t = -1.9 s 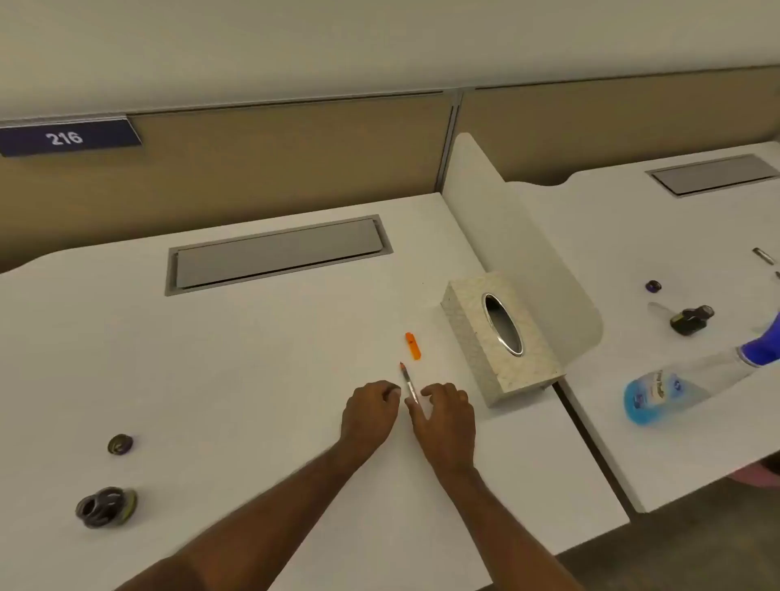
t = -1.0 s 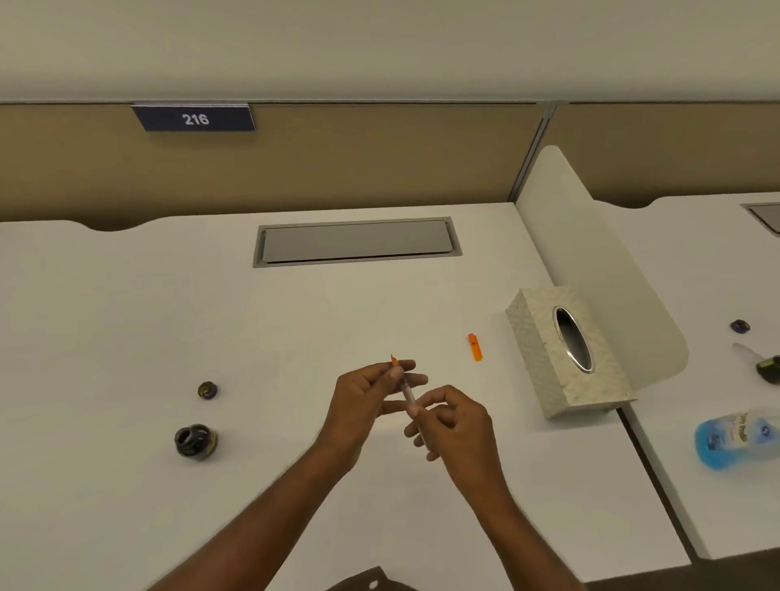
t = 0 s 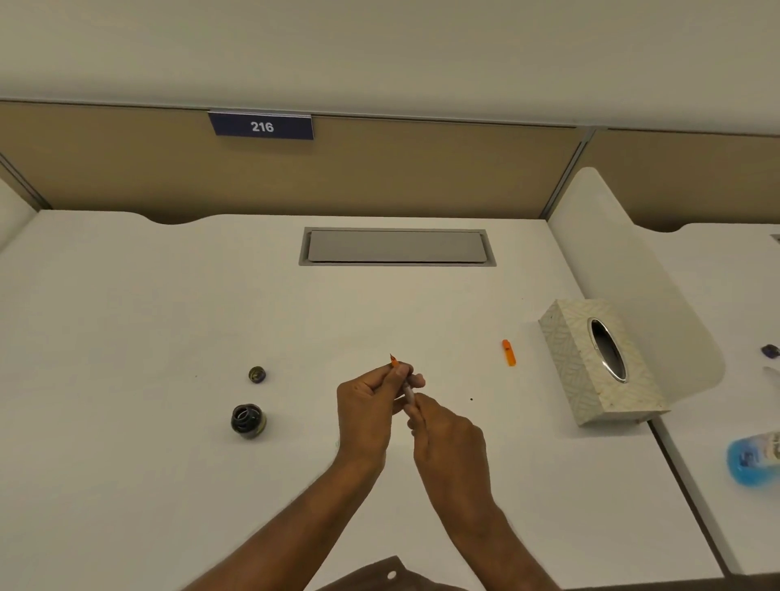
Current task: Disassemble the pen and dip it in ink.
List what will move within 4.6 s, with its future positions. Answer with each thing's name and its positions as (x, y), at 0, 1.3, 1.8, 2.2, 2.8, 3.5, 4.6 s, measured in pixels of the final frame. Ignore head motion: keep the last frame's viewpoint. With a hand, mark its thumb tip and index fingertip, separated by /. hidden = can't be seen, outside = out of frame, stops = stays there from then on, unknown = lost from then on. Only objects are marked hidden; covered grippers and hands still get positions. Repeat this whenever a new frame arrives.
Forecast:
orange-tipped pen nib section with converter: (406, 386) (422, 380) (414, 376) (407, 369) (405, 367) (415, 372) (410, 373)
silver pen barrel: (412, 402) (431, 411) (424, 414) (412, 408) (408, 410) (423, 415) (419, 430)
left hand: (401, 366)/(416, 368) (415, 355)/(434, 360) (409, 352)/(428, 356) (403, 343)/(421, 347) (402, 345)/(420, 347) (409, 350)/(427, 352) (402, 348)/(422, 352)
right hand: (402, 423)/(406, 411) (433, 391)/(404, 413) (433, 397)/(405, 410) (421, 405)/(398, 418) (412, 407)/(395, 414) (424, 399)/(412, 407) (413, 419)/(407, 426)

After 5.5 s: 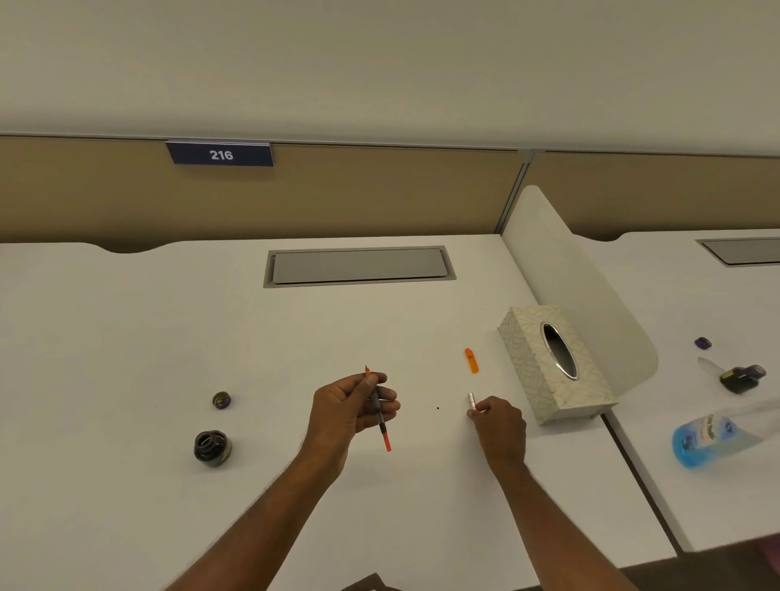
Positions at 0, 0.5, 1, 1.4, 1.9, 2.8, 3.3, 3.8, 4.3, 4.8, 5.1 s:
orange-tipped pen nib section with converter: (379, 411) (379, 416) (380, 419) (380, 418) (372, 410) (252, 385) (202, 425) (202, 429) (207, 432) stops
left hand: (372, 378)/(385, 382) (373, 384)/(388, 387) (375, 387)/(389, 391) (374, 387)/(388, 392) (364, 379)/(371, 384) (146, 417)/(133, 405) (194, 448)/(191, 414) (203, 434)/(217, 417) (203, 433)/(221, 424) (203, 432)/(219, 428) (205, 434)/(223, 430)
right hand: (470, 410)/(473, 413) (467, 411)/(473, 412) (468, 407)/(476, 414) (478, 398)/(489, 407) (399, 413)/(395, 418) (291, 397)/(288, 392) (231, 411)/(227, 411) (216, 424)/(208, 424) (209, 428)/(208, 425) (206, 422)/(220, 426) (205, 423)/(221, 429)

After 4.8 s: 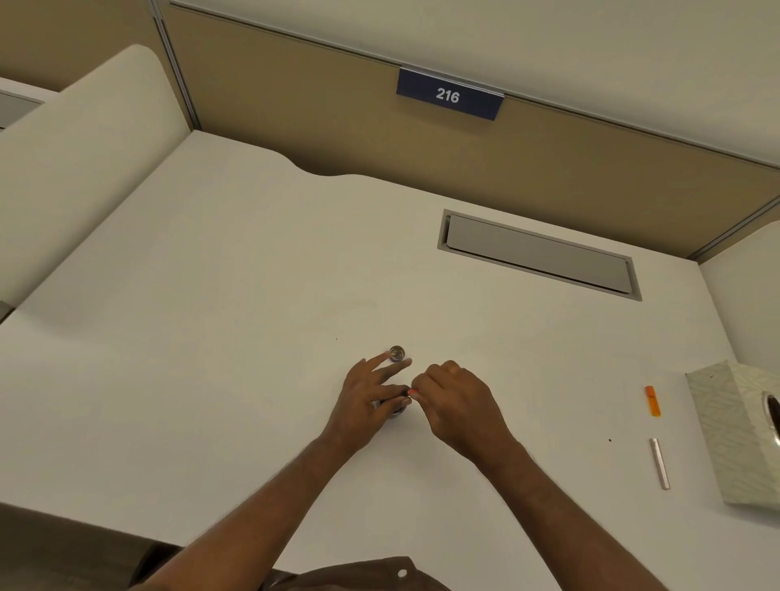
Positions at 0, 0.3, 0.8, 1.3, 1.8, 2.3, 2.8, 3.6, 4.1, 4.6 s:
left hand: (404, 390)/(412, 389) (404, 391)/(414, 391) (403, 391)/(412, 391) (406, 391)/(413, 389) (403, 392)/(413, 390) (405, 391)/(414, 389) (405, 391)/(413, 389) (407, 391)/(415, 389) (405, 391)/(414, 383) (378, 368)/(384, 347)
right hand: (418, 384)/(426, 392) (415, 384)/(430, 396) (416, 384)/(429, 395) (418, 389)/(430, 395) (418, 387)/(430, 393) (418, 389)/(427, 394) (418, 392)/(427, 394) (420, 390)/(429, 397) (415, 390)/(424, 394) (437, 380)/(447, 389)

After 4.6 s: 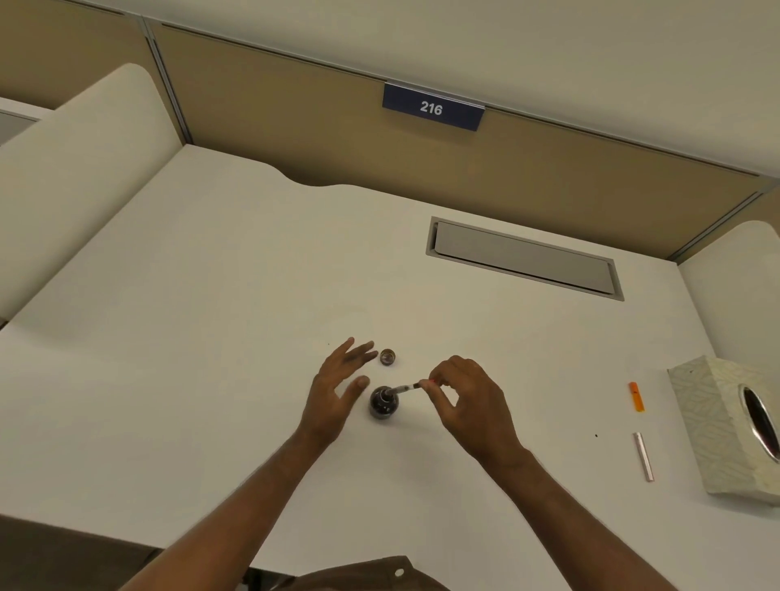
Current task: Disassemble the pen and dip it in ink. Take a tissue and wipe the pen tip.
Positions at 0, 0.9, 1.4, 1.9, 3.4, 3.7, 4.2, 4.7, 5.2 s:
orange-tipped pen nib section with converter: (405, 389) (563, 400) (615, 401) (634, 420) (641, 440) (641, 447) (638, 459) stops
left hand: (368, 369)/(374, 349) (557, 401)/(559, 401) (620, 399)/(629, 400) (642, 414)/(633, 415) (652, 437)/(641, 439) (652, 443)/(640, 445) (648, 454)/(637, 456) (643, 458)/(631, 460) (644, 457)/(631, 460)
right hand: (424, 379)/(434, 387) (580, 420)/(571, 430) (634, 427)/(612, 436) (756, 424)/(745, 428) (750, 423)/(744, 422) (751, 420)/(745, 419) (748, 422)/(748, 427) outside (770, 421)/outside

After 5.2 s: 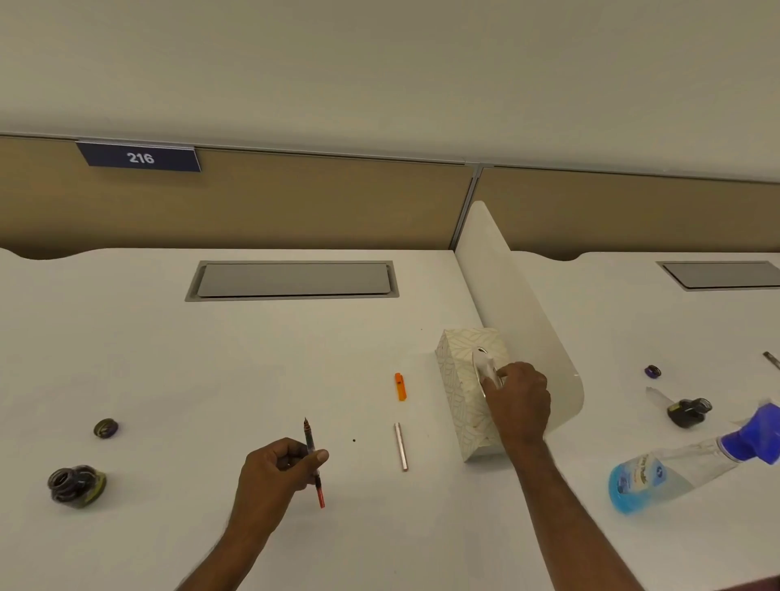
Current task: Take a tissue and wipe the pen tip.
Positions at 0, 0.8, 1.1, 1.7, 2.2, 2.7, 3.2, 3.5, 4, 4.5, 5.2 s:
orange-tipped pen nib section with converter: (314, 463) (259, 440) (219, 433) (200, 427) (199, 417) (198, 420) (199, 419) (197, 413) (210, 427) (212, 428) (183, 426)
white tissue: (486, 367) (399, 358) (371, 337) (294, 406) (295, 391) (296, 387) (280, 391) (281, 387) (226, 388) (232, 381) (244, 401)
left hand: (325, 455)/(316, 463) (269, 432)/(261, 437) (231, 424)/(223, 430) (209, 417)/(204, 422) (208, 404)/(206, 411) (206, 407)/(203, 413) (207, 405)/(205, 412) (205, 401)/(204, 405) (222, 414)/(219, 417) (224, 420)/(215, 431) (194, 415)/(189, 425)
right hand: (482, 376)/(500, 385) (416, 360)/(411, 342) (351, 366)/(367, 331) (323, 402)/(297, 379) (304, 391)/(324, 349) (299, 397)/(302, 384) (303, 401)/(272, 393) (304, 386)/(287, 379) (243, 388)/(232, 366) (248, 385)/(243, 362) (258, 395)/(239, 382)

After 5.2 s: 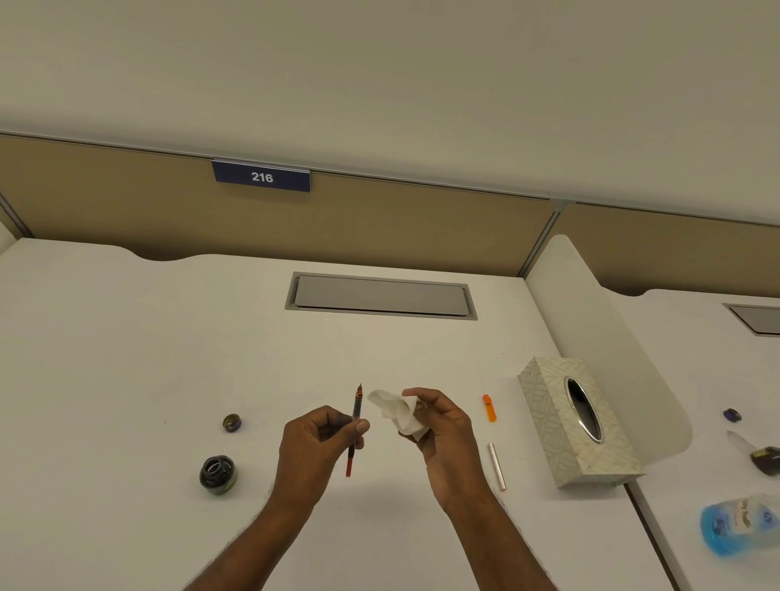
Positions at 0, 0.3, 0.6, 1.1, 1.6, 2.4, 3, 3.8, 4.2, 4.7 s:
orange-tipped pen nib section with converter: (355, 430) (350, 427) (363, 435) (366, 442) (374, 449) (377, 443) (372, 440) (368, 448) (373, 446) (382, 448)
white tissue: (401, 412) (405, 414) (394, 414) (378, 417) (407, 380) (414, 362) (381, 406) (372, 409) (372, 411) (386, 414)
left hand: (364, 421)/(359, 429) (359, 417)/(355, 425) (374, 426)/(367, 434) (380, 432)/(370, 441) (387, 437)/(377, 450) (387, 429)/(382, 442) (383, 424)/(378, 435) (382, 428)/(377, 436) (378, 426)/(384, 431) (379, 428)/(395, 445)
right hand: (411, 408)/(399, 395) (419, 401)/(405, 398) (402, 407)/(408, 398) (387, 411)/(378, 395) (419, 380)/(421, 355) (432, 374)/(428, 343) (414, 402)/(386, 389) (375, 403)/(371, 397) (377, 396)/(371, 394) (385, 396)/(370, 408)

